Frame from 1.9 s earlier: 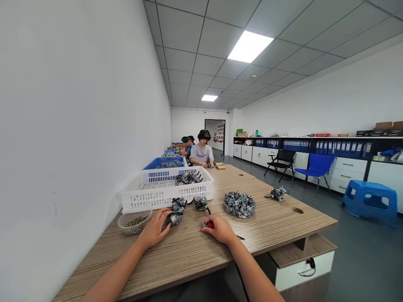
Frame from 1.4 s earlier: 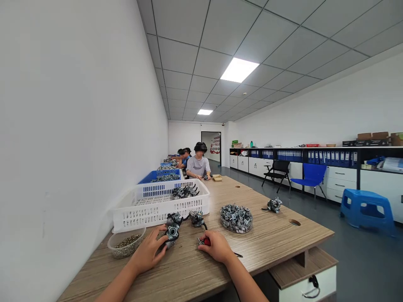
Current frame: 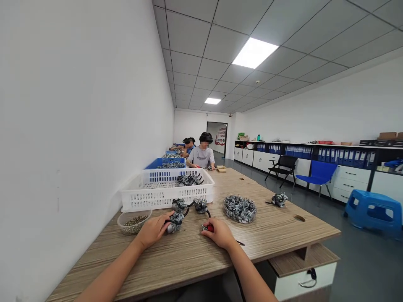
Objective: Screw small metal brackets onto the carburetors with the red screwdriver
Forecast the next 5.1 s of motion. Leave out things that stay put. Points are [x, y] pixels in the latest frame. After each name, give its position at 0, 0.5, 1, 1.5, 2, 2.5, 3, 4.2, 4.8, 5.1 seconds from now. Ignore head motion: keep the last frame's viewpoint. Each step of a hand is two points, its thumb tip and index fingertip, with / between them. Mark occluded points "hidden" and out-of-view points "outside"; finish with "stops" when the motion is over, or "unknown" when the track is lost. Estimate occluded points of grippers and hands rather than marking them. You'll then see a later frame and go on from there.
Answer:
left hand: [168, 222]/[172, 219] [165, 225]/[171, 221] [164, 222]/[167, 219] [165, 221]/[169, 217] [167, 221]/[170, 216] [167, 222]/[171, 218] [163, 232]/[170, 228] [164, 229]/[170, 227] [167, 224]/[173, 222] [168, 227]/[172, 222]

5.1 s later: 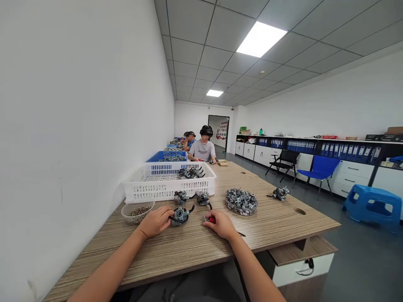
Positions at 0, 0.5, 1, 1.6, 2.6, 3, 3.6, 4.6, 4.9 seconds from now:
left hand: [171, 218]/[174, 214] [169, 220]/[177, 207] [176, 224]/[181, 213] [173, 211]/[174, 206] [170, 209]/[169, 203] [170, 211]/[168, 202] [169, 214]/[168, 208] [172, 218]/[169, 216] [171, 219]/[169, 216]

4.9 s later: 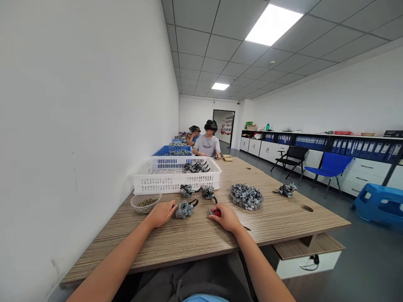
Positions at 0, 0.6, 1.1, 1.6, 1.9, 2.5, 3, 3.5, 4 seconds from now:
red-handled screwdriver: [218, 213] [218, 213] [217, 213] [218, 213] [218, 213] [218, 213] [218, 215] [218, 217] [211, 204]
small metal bracket: [212, 212] [211, 212] [211, 212] [211, 212] [211, 212] [212, 212] [212, 212] [211, 215] [206, 205]
left hand: [178, 210]/[176, 207] [177, 211]/[175, 208] [177, 208]/[176, 205] [175, 203]/[175, 204] [174, 202]/[175, 203] [175, 202]/[174, 204] [187, 218]/[187, 205] [186, 216]/[191, 208] [186, 209]/[182, 202]
right hand: [210, 215]/[212, 211] [210, 214]/[212, 211] [210, 214]/[212, 211] [210, 215]/[212, 211] [210, 215]/[212, 211] [210, 215]/[212, 211] [210, 215]/[213, 212] [210, 218]/[211, 215] [205, 206]/[204, 205]

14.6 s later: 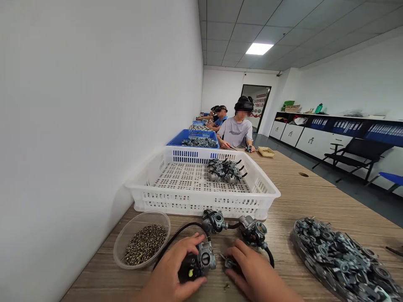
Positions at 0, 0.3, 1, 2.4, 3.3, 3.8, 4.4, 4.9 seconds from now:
carburetor with black hoses: [199, 260] [200, 264] [211, 287] [208, 270] [209, 276] [206, 277] [205, 271] [208, 268]
red-handled screwdriver: hidden hidden [245, 274] [243, 275] [238, 272] [235, 276] [237, 273] [244, 281]
small metal bracket: [229, 262] [231, 263] [231, 275] [226, 256] [219, 275] [214, 278] [213, 277] [215, 273]
left hand: [198, 278]/[198, 261] [194, 282]/[202, 257] outside/[207, 280] [209, 291]/[209, 254] [215, 295]/[209, 260] outside/[209, 271] [214, 293]/[216, 275] [212, 283]/[215, 269]
right hand: [233, 270]/[225, 258] [232, 270]/[226, 260] [230, 281]/[221, 271] [227, 260]/[221, 249] [218, 288]/[213, 270] [216, 286]/[212, 271] [215, 288]/[217, 264] [219, 287]/[218, 272]

